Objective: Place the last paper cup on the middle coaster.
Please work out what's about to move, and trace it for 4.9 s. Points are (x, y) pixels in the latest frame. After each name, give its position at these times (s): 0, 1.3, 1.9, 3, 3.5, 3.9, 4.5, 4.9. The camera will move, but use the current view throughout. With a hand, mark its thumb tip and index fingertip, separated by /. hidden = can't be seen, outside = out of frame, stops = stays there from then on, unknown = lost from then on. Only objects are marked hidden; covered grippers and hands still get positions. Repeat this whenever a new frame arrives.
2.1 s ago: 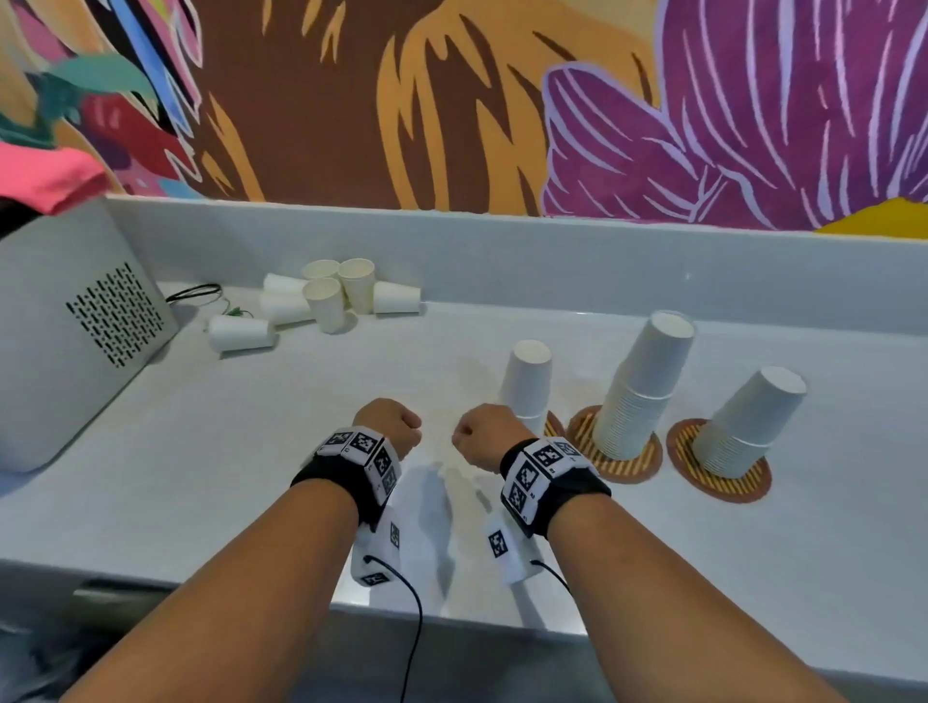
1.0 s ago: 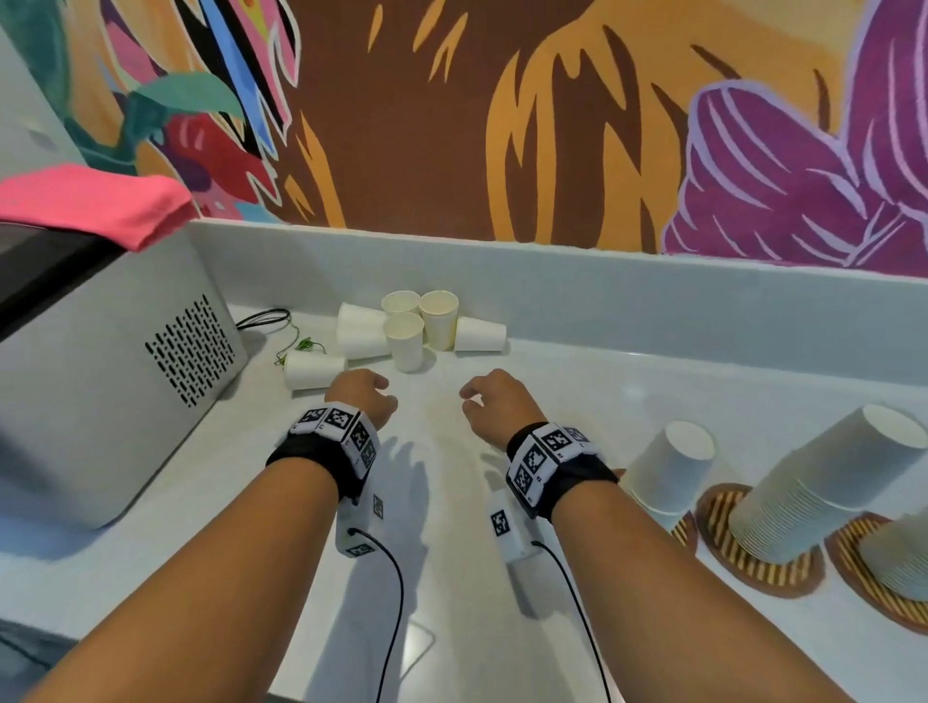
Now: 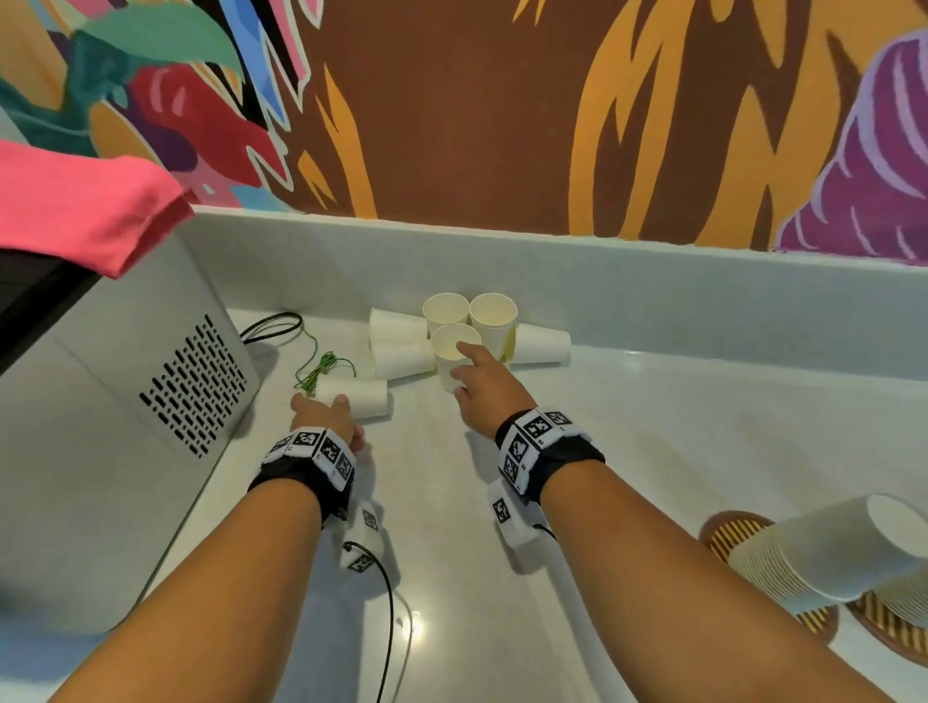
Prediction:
white paper cup: (352, 397) (431, 380) (442, 384) (414, 382) (428, 374) (437, 379) (440, 381) (427, 382)
white paper cup: (452, 354) (435, 366) (449, 376) hidden hidden hidden hidden hidden
white paper cup: (493, 322) (491, 321) (480, 322) (452, 319) (436, 360) hidden hidden hidden
white paper cup: (541, 345) (541, 345) (541, 345) (541, 345) (541, 345) (541, 336) (535, 332) (445, 342)
left hand: (336, 397)/(309, 398) (454, 389)/(416, 336) (460, 408)/(429, 363) (433, 417)/(390, 348) (449, 403)/(403, 326) (455, 401)/(420, 347) (458, 400)/(426, 353) (447, 407)/(411, 352)
right hand: (459, 388)/(452, 378) (508, 357)/(488, 342) (510, 314)/(503, 301) (505, 324)/(494, 310) (481, 362)/(455, 355) (522, 370)/(511, 369) (518, 363)/(515, 371) (471, 317)/(452, 309)

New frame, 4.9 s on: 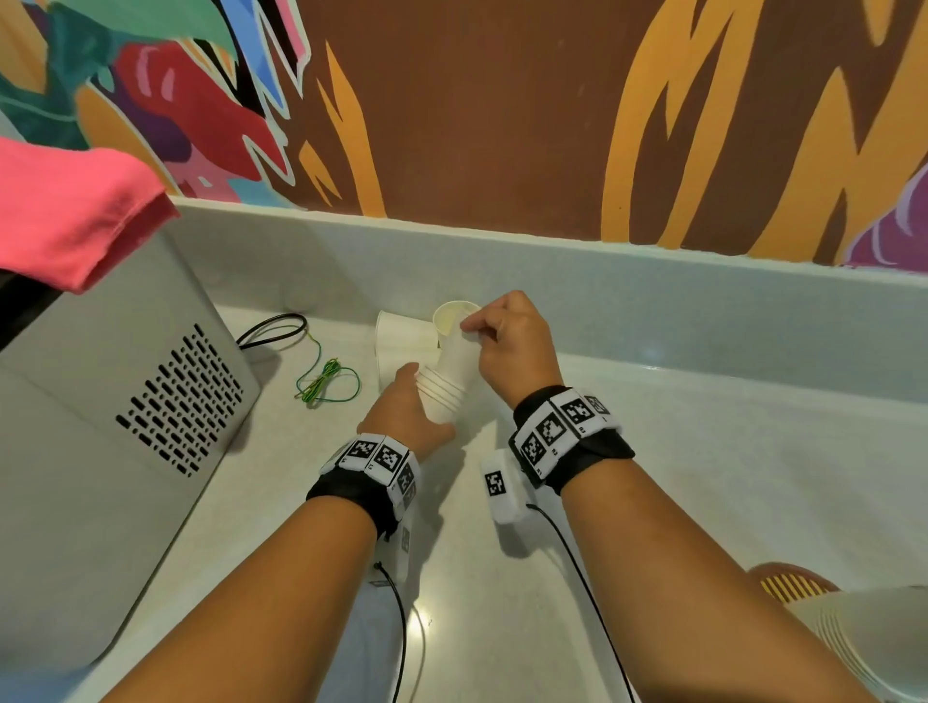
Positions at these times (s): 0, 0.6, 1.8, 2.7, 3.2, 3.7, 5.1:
white paper cup: (436, 397) (392, 399) (340, 412) (354, 382) (352, 396) (390, 383) (577, 477)
white paper cup: (400, 364) (400, 364) (386, 355) (361, 355) hidden hidden hidden
left hand: (456, 431)/(419, 366) (406, 436)/(384, 389) (375, 428)/(322, 402) (379, 409)/(325, 374) (359, 434)/(324, 390) (402, 421)/(381, 382) (567, 531)/(532, 445)
right hand: (486, 334)/(465, 325) (466, 375)/(462, 354) (389, 391)/(378, 376) (395, 359)/(376, 339) (416, 363)/(398, 347) (425, 331)/(422, 337) (618, 474)/(636, 395)

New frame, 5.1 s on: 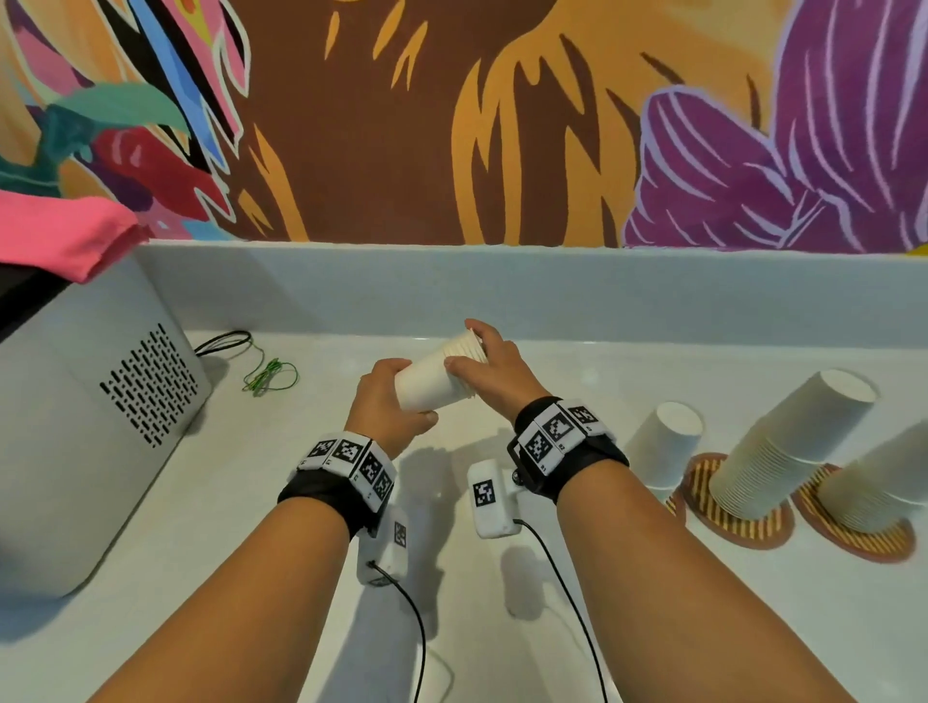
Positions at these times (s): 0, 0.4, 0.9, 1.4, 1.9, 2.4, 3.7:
white paper cup: (435, 375) (487, 385) (621, 384) (698, 373) (716, 356) (692, 403) (667, 411)
left hand: (435, 416)/(409, 366) (466, 421)/(452, 366) (603, 419)/(580, 361) (722, 386)/(676, 308) (754, 368)/(702, 294) (723, 409)/(683, 358) (702, 416)/(650, 374)
right hand: (450, 358)/(466, 318) (517, 373)/(536, 327) (668, 391)/(687, 328) (705, 432)/(715, 364) (691, 420)/(705, 371) (676, 462)/(676, 417) (695, 441)/(686, 398)

